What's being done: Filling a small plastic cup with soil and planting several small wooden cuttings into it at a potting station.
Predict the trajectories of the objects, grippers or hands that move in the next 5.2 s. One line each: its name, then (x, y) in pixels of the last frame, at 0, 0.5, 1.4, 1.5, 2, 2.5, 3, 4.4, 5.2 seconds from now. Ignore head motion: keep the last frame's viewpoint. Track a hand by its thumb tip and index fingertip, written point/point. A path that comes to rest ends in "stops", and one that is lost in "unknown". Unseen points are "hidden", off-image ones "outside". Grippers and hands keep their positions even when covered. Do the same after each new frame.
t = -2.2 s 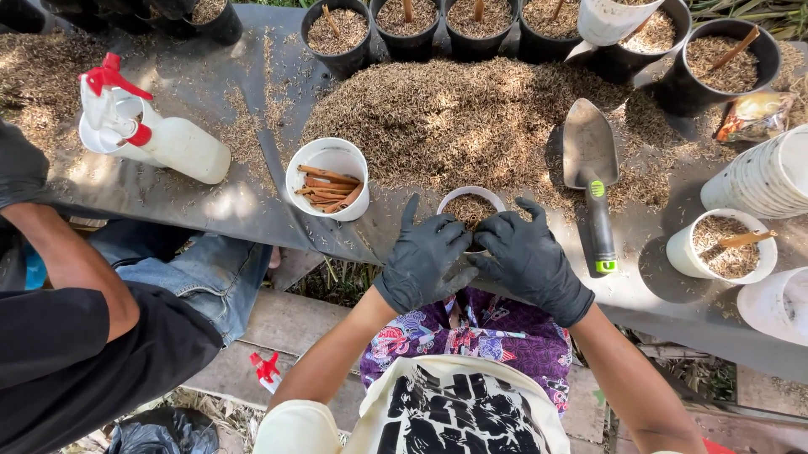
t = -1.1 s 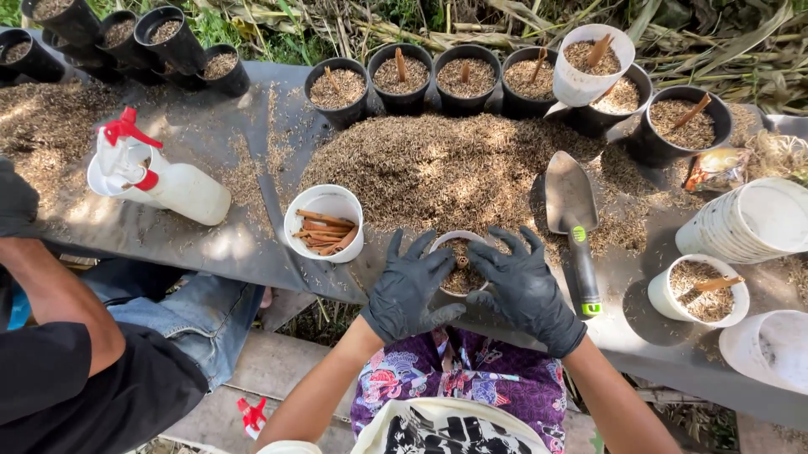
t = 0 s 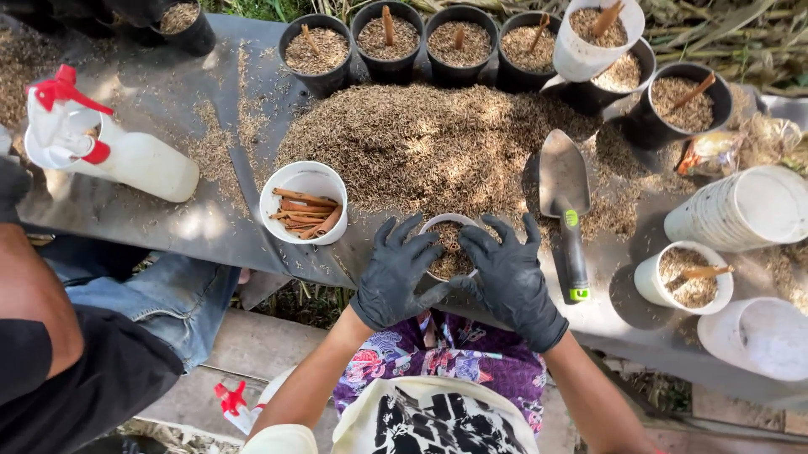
left hand: (459, 289)/(444, 251) (462, 290)/(448, 264) (463, 300)/(454, 274) (463, 301)/(454, 274) (464, 299)/(457, 268) (460, 298)/(445, 244) (464, 297)/(445, 232) (466, 279)/(444, 226) (455, 298)/(445, 258)
right hand: (449, 283)/(461, 237) (447, 295)/(463, 258) (453, 288)/(470, 262) (452, 288)/(469, 259) (450, 288)/(458, 251) (451, 285)/(453, 233) (445, 283)/(446, 228) (446, 255)/(449, 234) (461, 282)/(465, 257)

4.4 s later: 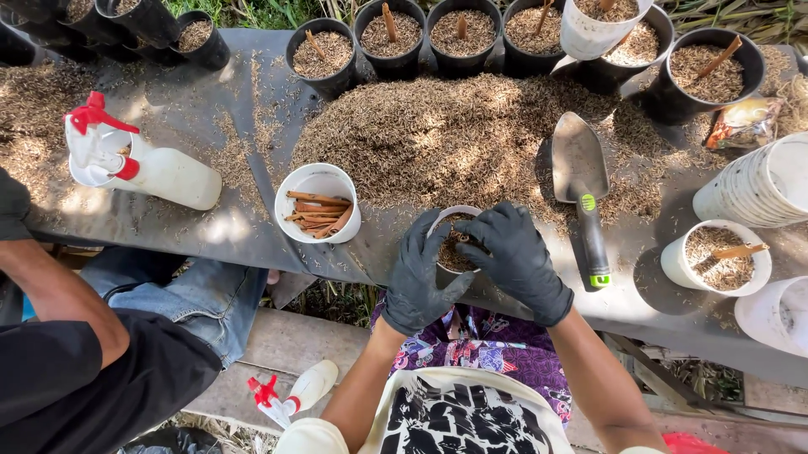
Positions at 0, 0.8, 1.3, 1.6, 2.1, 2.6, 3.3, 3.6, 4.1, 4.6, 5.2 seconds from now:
left hand: (476, 270)/(452, 218) (466, 289)/(454, 250) (470, 282)/(467, 249) (467, 285)/(463, 251) (469, 289)/(467, 254) (465, 284)/(456, 237) (473, 282)/(467, 224) (468, 278)/(461, 223) (470, 292)/(457, 264) (464, 276)/(467, 264) (464, 293)/(463, 254)
right hand: (458, 246)/(459, 226) (472, 273)/(476, 248) (465, 267)/(463, 241) (464, 273)/(461, 244) (468, 277)/(465, 245) (479, 266)/(470, 235) (473, 242)/(467, 226) (466, 243)/(468, 233) (459, 290)/(475, 253) (456, 287)/(471, 263) (460, 286)/(475, 251)

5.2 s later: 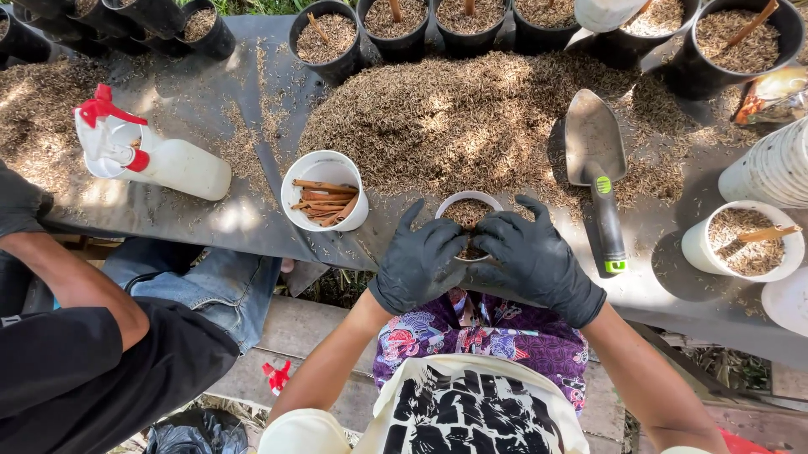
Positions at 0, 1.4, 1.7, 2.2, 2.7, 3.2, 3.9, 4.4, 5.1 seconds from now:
left hand: (470, 281)/(470, 241) (458, 268)/(451, 215) (465, 272)/(457, 214) (472, 268)/(464, 208) (466, 270)/(457, 217) (466, 268)/(453, 235) (469, 270)/(464, 253) (461, 263)/(448, 220) (471, 268)/(428, 198)
right hand: (466, 274)/(481, 239) (479, 259)/(477, 219) (479, 255)/(483, 221) (475, 267)/(473, 213) (478, 268)/(485, 221) (472, 266)/(486, 239) (460, 268)/(468, 249) (484, 258)/(487, 227) (471, 256)/(493, 200)

